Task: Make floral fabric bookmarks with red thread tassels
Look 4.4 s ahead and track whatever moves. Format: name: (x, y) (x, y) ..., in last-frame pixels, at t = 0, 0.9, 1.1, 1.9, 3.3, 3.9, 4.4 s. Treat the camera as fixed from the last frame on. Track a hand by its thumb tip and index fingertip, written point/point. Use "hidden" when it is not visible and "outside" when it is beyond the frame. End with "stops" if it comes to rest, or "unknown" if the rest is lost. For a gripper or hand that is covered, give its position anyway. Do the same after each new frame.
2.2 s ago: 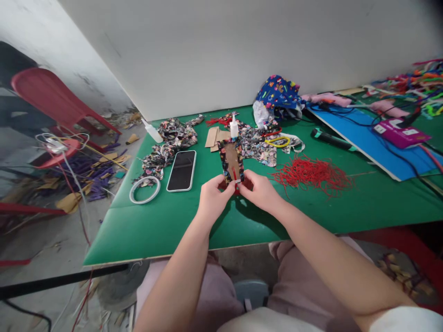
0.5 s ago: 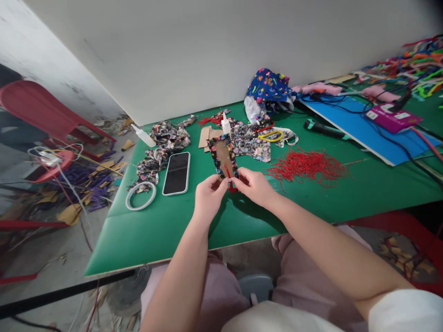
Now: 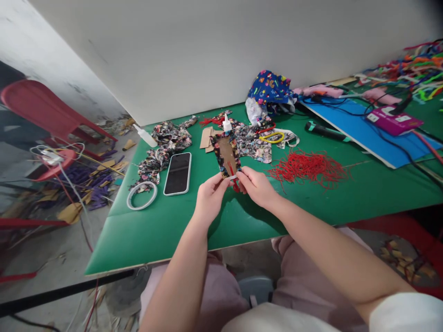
floral fabric and cardboard bookmark with red tassel: (228, 157) (230, 158) (229, 158) (217, 175) (228, 163) (225, 165) (224, 165)
left hand: (231, 179)/(234, 175) (223, 178)/(222, 164) (224, 178)/(221, 163) (195, 170)/(187, 159) (227, 184)/(231, 196) (229, 187)/(223, 165) (227, 187)/(220, 164)
right hand: (237, 174)/(242, 185) (232, 179)/(238, 189) (233, 179)/(238, 189) (226, 193)/(234, 201) (228, 185)/(232, 195) (232, 180)/(239, 194) (231, 185)/(236, 195)

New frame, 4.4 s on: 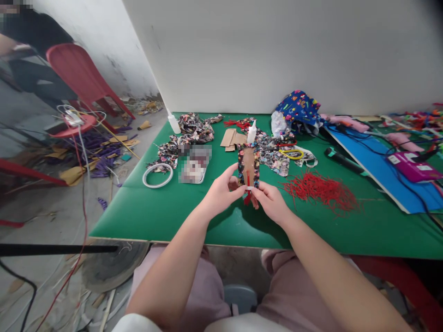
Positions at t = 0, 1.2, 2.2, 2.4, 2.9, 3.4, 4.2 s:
left hand: (247, 188)/(243, 165) (247, 188)/(247, 179) (247, 189)/(247, 181) stops

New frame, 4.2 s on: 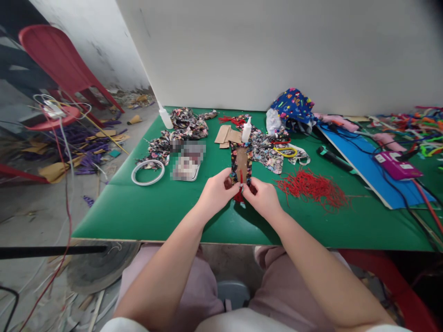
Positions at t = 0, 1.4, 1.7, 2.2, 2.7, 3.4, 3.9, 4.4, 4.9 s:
left hand: (239, 185)/(239, 180) (238, 186)/(238, 183) (239, 187)/(238, 184) (240, 186)/(237, 185) (238, 182)/(240, 180) (241, 183)/(242, 180) (243, 183)/(246, 180) (243, 184)/(247, 182) (245, 185)/(248, 184)
right hand: (244, 185)/(250, 193) (243, 186)/(250, 194) (243, 185)/(251, 194) (243, 185)/(250, 194) (242, 187)/(248, 194) (244, 183)/(248, 195) (244, 184)/(247, 197) (246, 180)/(250, 198) (249, 177)/(252, 197)

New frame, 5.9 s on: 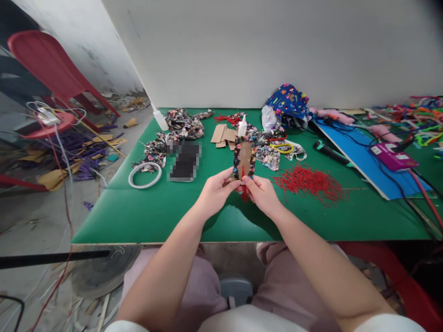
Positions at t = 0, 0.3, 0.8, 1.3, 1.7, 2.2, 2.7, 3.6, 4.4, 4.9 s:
floral fabric and cardboard bookmark with red tassel: (244, 160) (246, 160) (235, 157) (236, 157) (236, 158) (236, 159) (236, 159) (240, 156) (245, 182) (248, 195)
left hand: (243, 182)/(246, 173) (239, 177)/(243, 177) (233, 173)/(233, 174) (237, 175)/(237, 176) (237, 176)/(238, 175) (237, 175)/(238, 176) (237, 176)/(237, 177) (243, 179)/(240, 171) (241, 180)/(245, 169) (243, 178)/(241, 171)
right hand: (244, 176)/(247, 192) (250, 172)/(252, 189) (252, 175)/(250, 172) (243, 183)/(240, 179) (243, 182)/(239, 181) (243, 181)/(240, 180) (244, 180)/(241, 181) (249, 176)/(256, 174) (258, 176)/(255, 162) (268, 181)/(262, 177)

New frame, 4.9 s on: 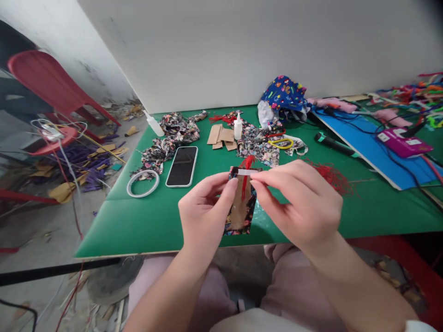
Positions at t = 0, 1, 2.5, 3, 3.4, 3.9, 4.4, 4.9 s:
floral fabric and cardboard bookmark with red tassel: (241, 201) (245, 203) (247, 214) (242, 202) (251, 203) (243, 194) (248, 183) (248, 179)
left hand: (235, 182)/(233, 174) (243, 196)/(246, 183) (242, 193)/(243, 181) (239, 184)/(239, 184) (238, 188)/(241, 188) (233, 187)/(238, 181) (244, 194)/(248, 176) (243, 195)/(252, 174)
right hand: (261, 184)/(254, 181) (256, 185)/(250, 181) (261, 182)/(258, 184) (254, 182)/(258, 174) (257, 180)/(254, 179) (250, 184)/(250, 184) (255, 183)/(249, 182) (255, 182)/(248, 182)

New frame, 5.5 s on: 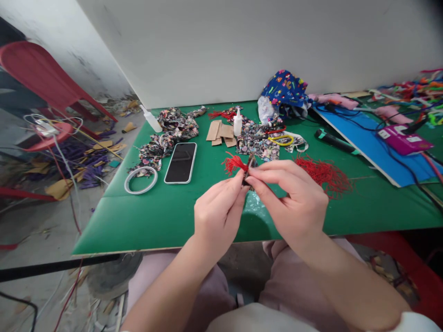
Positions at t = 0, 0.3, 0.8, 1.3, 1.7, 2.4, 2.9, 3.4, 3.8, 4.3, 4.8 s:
left hand: (244, 191)/(251, 170) (244, 192)/(251, 170) (245, 191)/(251, 170) (244, 191)/(251, 170) (243, 191)/(251, 173) (243, 192)/(253, 172) (246, 192)/(252, 174) (243, 187)/(249, 172) (240, 185)/(244, 171) (237, 179)/(241, 169) (237, 182)/(239, 169)
right hand: (255, 178)/(248, 178) (256, 178)/(249, 178) (256, 177)/(250, 178) (256, 178)/(249, 178) (257, 178)/(249, 178) (258, 180)/(253, 182) (258, 180)/(256, 184) (256, 180)/(254, 182) (259, 175)/(257, 177) (250, 177)/(249, 172) (257, 175)/(247, 173)

